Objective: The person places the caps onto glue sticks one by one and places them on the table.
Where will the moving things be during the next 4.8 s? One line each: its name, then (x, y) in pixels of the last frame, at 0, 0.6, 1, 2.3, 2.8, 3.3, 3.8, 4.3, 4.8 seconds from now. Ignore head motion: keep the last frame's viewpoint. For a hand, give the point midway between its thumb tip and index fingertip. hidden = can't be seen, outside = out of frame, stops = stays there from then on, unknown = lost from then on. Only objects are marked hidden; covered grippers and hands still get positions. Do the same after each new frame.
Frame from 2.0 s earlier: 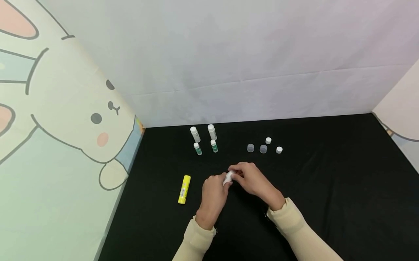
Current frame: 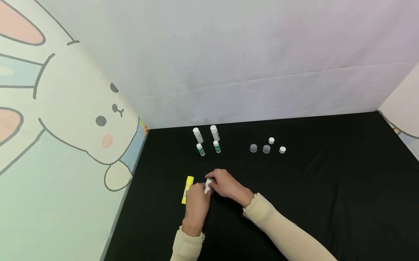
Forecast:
left hand: (210, 192) (207, 195) (207, 195) (206, 196) (206, 191) (216, 173) (220, 164) (217, 158) (205, 152)
right hand: (208, 183) (206, 185) (205, 185) (205, 185) (210, 183) (225, 175) (237, 168) (244, 163) (252, 157)

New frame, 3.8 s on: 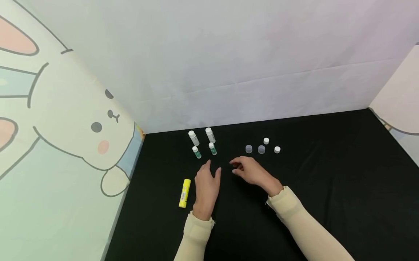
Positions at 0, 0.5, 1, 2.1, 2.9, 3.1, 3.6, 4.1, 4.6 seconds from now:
green and white glue stick: (196, 152) (196, 152) (196, 152) (196, 152) (196, 151) (196, 151) (196, 152) (196, 155) (204, 157)
left hand: (215, 166) (212, 160) (200, 154) (198, 152) (197, 151) (197, 151) (197, 153) (198, 155) (206, 158)
right hand: (233, 169) (239, 164) (247, 158) (263, 148) (275, 149) stops

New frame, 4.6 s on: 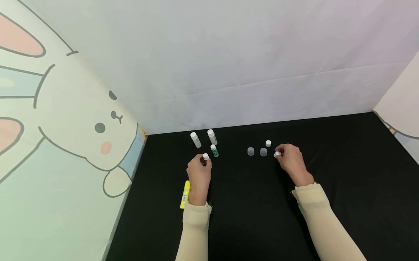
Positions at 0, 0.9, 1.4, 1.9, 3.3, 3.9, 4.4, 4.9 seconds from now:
green and white glue stick: (206, 159) (225, 163) (233, 167) (234, 171) (234, 175) stops
small white cap: (277, 154) (263, 154) (253, 156) (249, 160) (243, 166) (243, 169) (242, 170) (241, 173)
left hand: (208, 159) (228, 164) (235, 168) (238, 171) (238, 176) (239, 178) stops
right hand: (279, 153) (264, 154) (255, 156) (251, 160) (245, 167) (244, 170) stops

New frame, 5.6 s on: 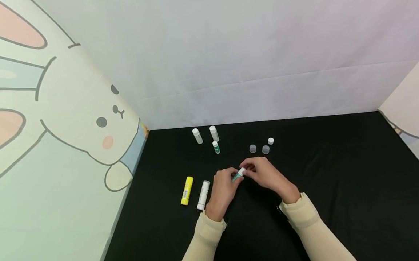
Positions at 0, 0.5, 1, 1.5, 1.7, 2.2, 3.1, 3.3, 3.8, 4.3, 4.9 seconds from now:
green and white glue stick: (237, 175) (237, 176) (237, 176) (238, 177) (238, 177) (237, 177) (222, 172) (217, 170) (205, 174) (199, 181) (196, 187)
small white cap: (242, 171) (241, 172) (241, 173) (243, 173) (242, 174) (241, 173) (226, 166) (221, 164) (209, 168) (201, 175) (198, 181)
left hand: (243, 177) (243, 179) (243, 179) (244, 179) (244, 180) (243, 179) (225, 172) (219, 171) (207, 174) (199, 182) (197, 189)
right hand: (244, 172) (242, 173) (242, 173) (242, 174) (242, 175) (241, 174) (226, 165) (220, 164) (208, 167) (200, 175) (197, 182)

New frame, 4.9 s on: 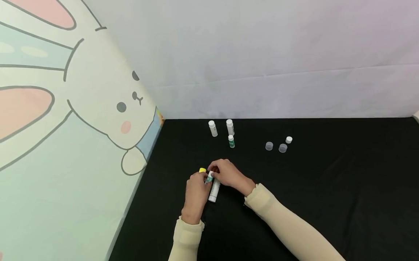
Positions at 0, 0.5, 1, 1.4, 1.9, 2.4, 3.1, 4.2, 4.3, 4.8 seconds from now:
left hand: (210, 182) (209, 186) (209, 185) (210, 178) (220, 168) (227, 163) (232, 154) (229, 143) stops
right hand: (210, 175) (209, 176) (210, 174) (220, 169) (234, 166) (246, 162) (265, 156) (277, 154) stops

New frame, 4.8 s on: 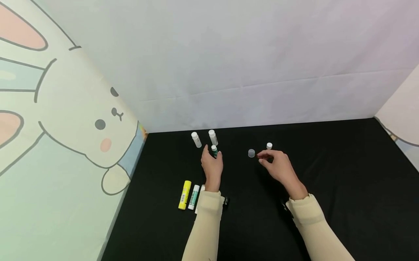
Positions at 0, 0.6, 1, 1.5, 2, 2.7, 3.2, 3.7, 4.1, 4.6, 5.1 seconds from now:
green and white glue stick: (215, 152) (215, 151) (215, 151) (216, 152) (222, 153) (229, 160) (229, 163) (231, 166) (232, 169) (234, 171) (235, 174)
small white cap: (269, 146) (269, 146) (269, 146) (270, 145) (269, 145) (271, 148) (275, 152) (274, 155) (270, 158) (264, 160) (256, 165)
left hand: (213, 149) (217, 149) (217, 149) (219, 151) (227, 154) (234, 162) (234, 165) (236, 168) (237, 169) (238, 171) (240, 175)
right hand: (261, 159) (268, 156) (276, 148) (272, 145) (270, 145) (273, 147) (277, 150) (276, 154) (272, 157) (267, 160) (258, 165)

